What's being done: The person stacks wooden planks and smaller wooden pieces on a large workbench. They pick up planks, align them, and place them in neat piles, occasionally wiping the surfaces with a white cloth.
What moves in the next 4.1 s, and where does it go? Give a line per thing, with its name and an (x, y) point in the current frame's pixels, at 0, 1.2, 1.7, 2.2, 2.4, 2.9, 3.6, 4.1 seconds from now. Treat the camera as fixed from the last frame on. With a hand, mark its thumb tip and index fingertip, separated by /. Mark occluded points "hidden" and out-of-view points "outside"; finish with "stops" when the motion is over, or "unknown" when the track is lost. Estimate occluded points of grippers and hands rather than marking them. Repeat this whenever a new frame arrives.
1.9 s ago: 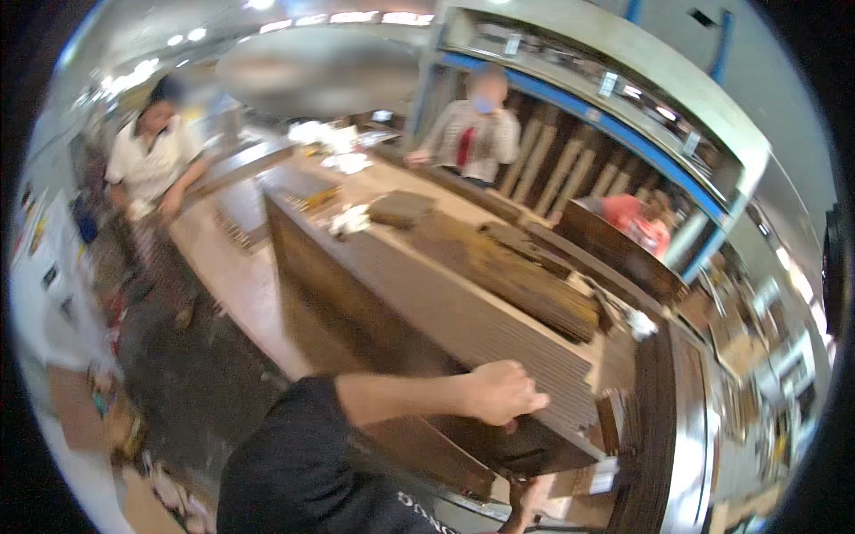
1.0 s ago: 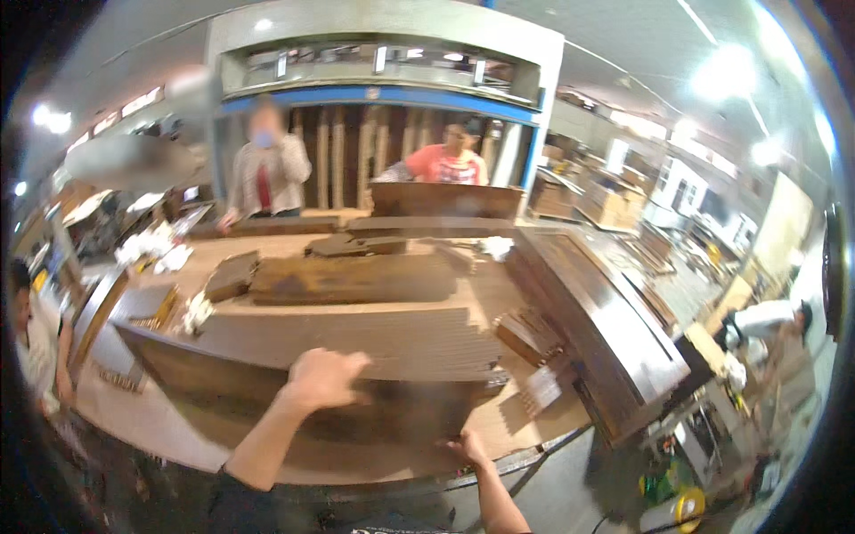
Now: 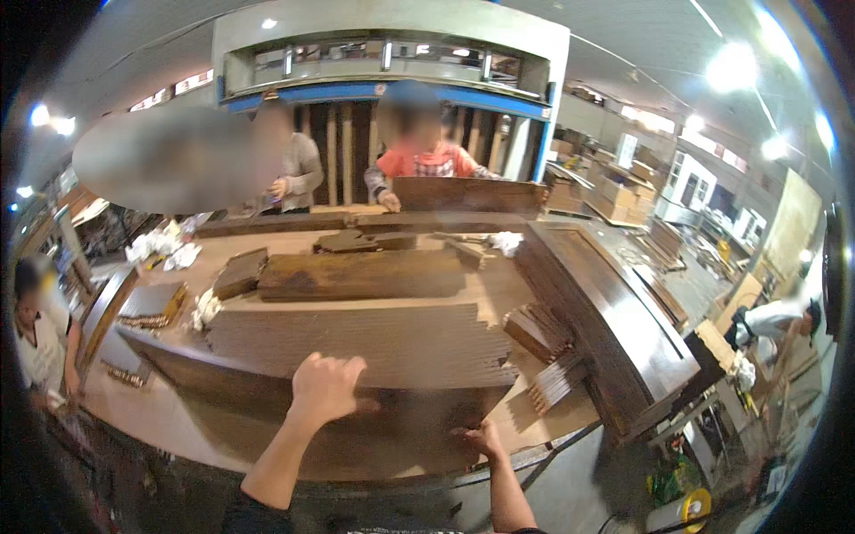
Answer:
framed dark wooden cabinet door: (341, 423) (296, 471) (376, 421) (630, 350) (641, 317) (630, 308) (620, 297) (620, 297)
left hand: (380, 407)/(356, 372) (222, 490)/(229, 484) (244, 416)/(268, 400) (563, 312)/(564, 314) (590, 269)/(586, 274) (600, 305)/(576, 292) (501, 400)/(496, 384) (524, 432)/(532, 397)
right hand: (460, 433)/(457, 425) (470, 475)/(478, 473) (571, 520)/(571, 506) (714, 450)/(714, 433) (709, 405)/(712, 400) (691, 387)/(695, 384) (633, 424)/(623, 408) (556, 411)/(579, 402)

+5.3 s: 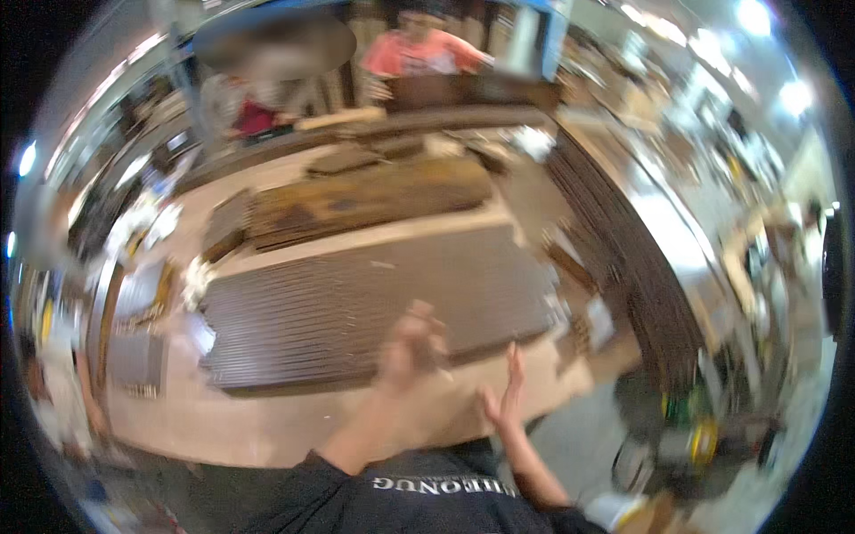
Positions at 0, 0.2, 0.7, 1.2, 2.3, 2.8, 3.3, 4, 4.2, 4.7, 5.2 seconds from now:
short wooden rail with dowels: (417, 347) (299, 284) (517, 268) (503, 310) (585, 307) (582, 318) (589, 311) (581, 298) (577, 299) (575, 300) (570, 303)
long grooved wooden stile: hidden (433, 354) (454, 343) (422, 357) (379, 385) (388, 375) stops
thin dark wooden panel: (367, 198) (367, 198) (367, 198) (367, 198) (367, 198) (367, 198) (352, 201) (317, 210) (355, 227) (413, 342) (413, 339)
left hand: (411, 332)/(430, 320) (281, 285)/(324, 260) (518, 302)/(514, 298) (508, 335)/(513, 324) (357, 384)/(341, 341) (371, 233)/(362, 190) (368, 226)/(368, 205) (304, 211)/(304, 210) (296, 234)/(327, 202) (289, 364)/(329, 347) (324, 346)/(367, 330)
right hand: (482, 385)/(521, 356) (519, 331)/(553, 317) (511, 347)/(522, 329) (509, 346)/(520, 329) (547, 324)/(578, 316) (545, 325)/(576, 331) (546, 324)/(578, 324) (542, 315)/(572, 311) (542, 317)/(568, 307) (570, 299)/(605, 266) (573, 290)/(589, 273)

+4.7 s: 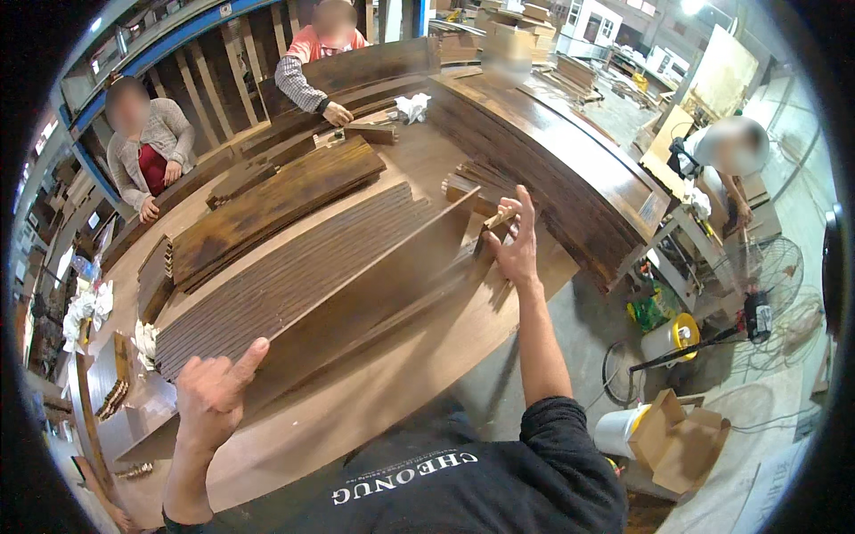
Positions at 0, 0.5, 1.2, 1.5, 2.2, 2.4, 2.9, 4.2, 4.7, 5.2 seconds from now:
short wooden rail with dowels: (494, 234) (491, 238) (498, 241) (485, 249) (514, 233) (514, 233) (517, 231) (519, 233) (534, 238) (536, 217)
thin dark wooden panel: (341, 314) (344, 315) (330, 335) (347, 327) (299, 350) (306, 342) (302, 355) (406, 380) (375, 401) (365, 337)
short wooden rail with dowels: hidden hidden hidden hidden hidden hidden hidden hidden (140, 438) (171, 423)
left hand: (237, 374)/(263, 342) (266, 349)/(297, 318) (270, 311)/(269, 270) (257, 370)/(247, 324) (164, 415)/(140, 407) (183, 399)/(174, 394) (147, 404)/(157, 397) (173, 391)/(159, 390) (143, 435)/(134, 427) (168, 418)/(154, 403)
right hand: (490, 234)/(514, 192) (490, 225)/(501, 204) (492, 216)/(507, 199) (484, 209)/(499, 204) (507, 192)/(520, 185) (508, 189)/(519, 193) (508, 195)/(520, 187) (531, 205)/(537, 202) (539, 203)/(546, 210) (513, 180)/(515, 180)

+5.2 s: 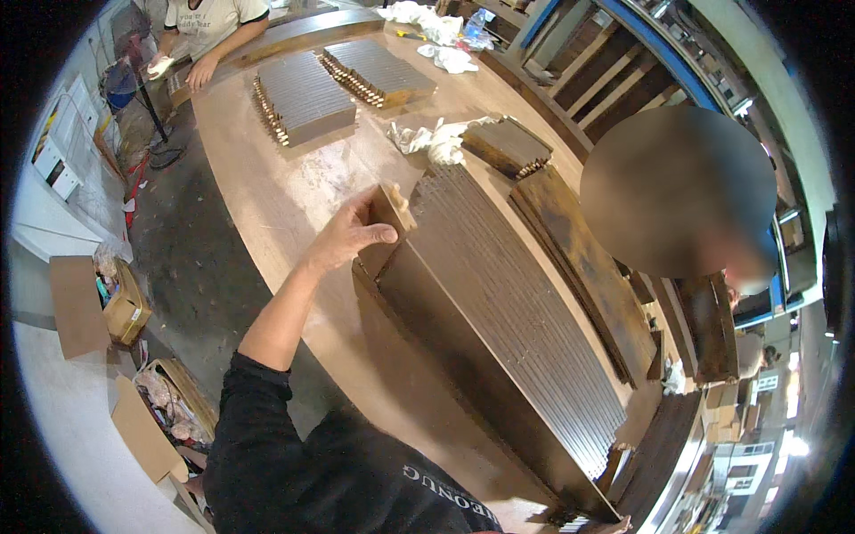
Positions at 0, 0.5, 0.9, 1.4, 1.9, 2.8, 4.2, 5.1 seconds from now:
long grooved wooden stile: (448, 394) (448, 394) (448, 394) (448, 394) (448, 394) (448, 394) (448, 394) (444, 414)
thin dark wooden panel: (468, 380) (467, 383) (467, 389) (468, 393) (474, 377) (467, 386) (489, 380) (472, 389)
short wooden rail with dowels: (385, 234) (389, 230) (371, 227) (394, 231) (388, 235) (383, 245) (398, 245) (361, 257)
left hand: (397, 237)/(402, 197) (412, 240)/(412, 199) (385, 229)/(379, 196) (382, 228)/(392, 224) (379, 214)/(389, 205) (365, 222)/(384, 213) (392, 222)/(399, 202) (336, 233)/(361, 230)
right hand: (627, 500)/(626, 499) (634, 484)/(633, 483) (639, 480)/(639, 479) (644, 486)/(645, 484) (629, 511)/(630, 508) (628, 519)/(630, 517) (631, 512)/(634, 515) (623, 522)/(614, 520)

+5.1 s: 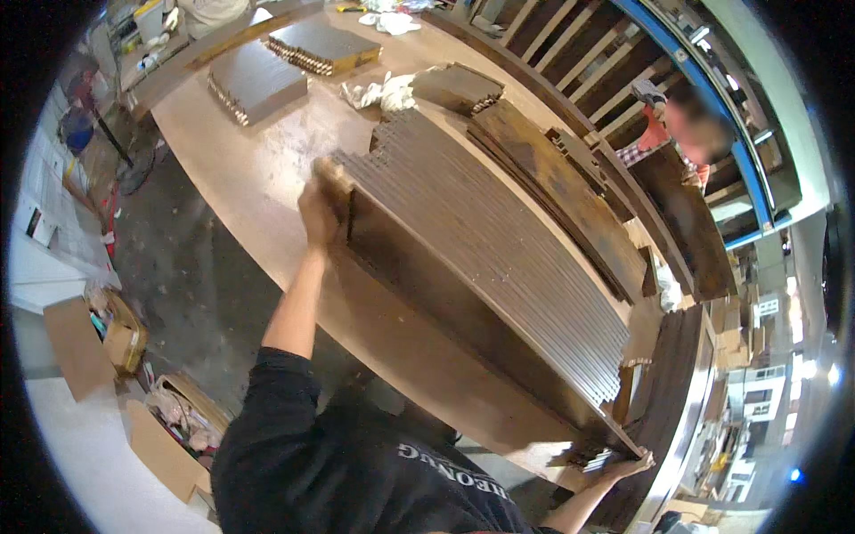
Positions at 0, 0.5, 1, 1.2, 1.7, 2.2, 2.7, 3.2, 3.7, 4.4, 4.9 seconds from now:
short wooden rail with dowels: (619, 458) (622, 467) (621, 466) (624, 460) (607, 472) (610, 477) (614, 477) (620, 469) (624, 447) (631, 439) (622, 449)
long grooved wooden stile: (441, 340) (452, 359) (440, 351) (443, 347) (455, 355) (489, 377) (483, 365) (464, 354) (446, 343) (462, 328) (448, 312)
thin dark wooden panel: (468, 318) (482, 314) (469, 320) (468, 331) (421, 365) (431, 373) (428, 356) (439, 370) (457, 321) (472, 301) (479, 288)
short wooden rail with dowels: (335, 198) (341, 176) (366, 248) (344, 226) (454, 314) hidden hidden hidden hidden hidden (465, 250)
long grooved wooden stile: hidden hidden hidden hidden (515, 345) (525, 356) (487, 345) (536, 349) (600, 315) (631, 357) (627, 359)
left hand: (309, 176)/(333, 176) (317, 145)/(345, 154) (499, 144)/(486, 56) (493, 244)/(469, 194) (509, 292)/(531, 259) (481, 329)/(487, 328) (449, 336)/(473, 325) (477, 348)/(489, 320) (533, 307)/(582, 257) (549, 298)/(626, 289) (551, 312)/(611, 296)
right hand: (653, 453)/(643, 453) (659, 454)/(652, 453) (654, 453)/(648, 455) (652, 452)/(650, 449) (621, 479)/(625, 479) (602, 482)/(614, 483) (605, 472)/(615, 476) (616, 454)/(620, 461) (633, 432)/(634, 441) (627, 417)/(635, 421) (678, 459)/(687, 453)

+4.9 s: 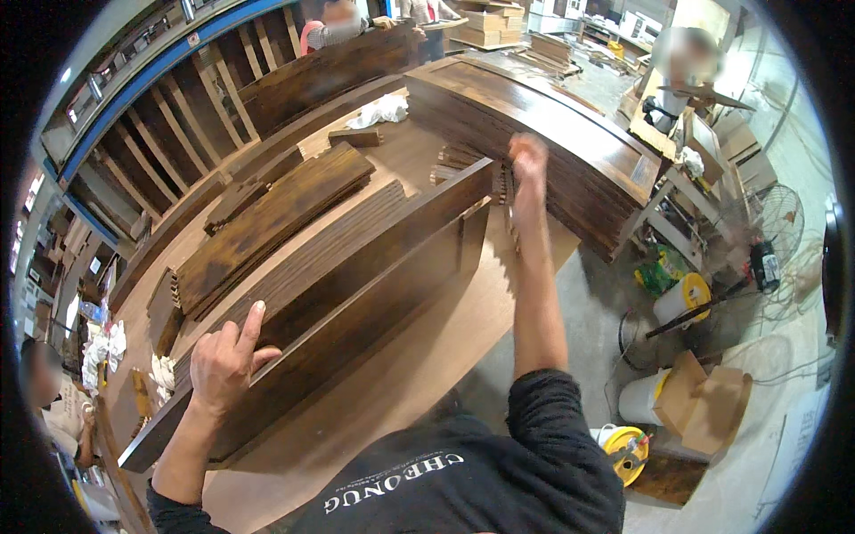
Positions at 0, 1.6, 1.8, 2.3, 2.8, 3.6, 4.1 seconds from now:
short wooden rail with dowels: (473, 236) (473, 236) hidden hidden hidden (488, 228) (488, 246)
long grooved wooden stile: (314, 291) (172, 419) (176, 425) (175, 404) (273, 366) (293, 347) (317, 335)
left hand: (277, 355)/(259, 301) (197, 437)/(182, 435) (200, 443)/(186, 438) (139, 389)/(105, 369) (224, 440)/(198, 394) (265, 399)/(244, 363) (273, 400)/(237, 386)
right hand: (520, 157)/(520, 139) (192, 423)/(188, 395) (196, 427)/(193, 401) (193, 418)/(192, 386) (344, 321)/(327, 299) (373, 303)/(347, 267) (440, 250)/(434, 225)

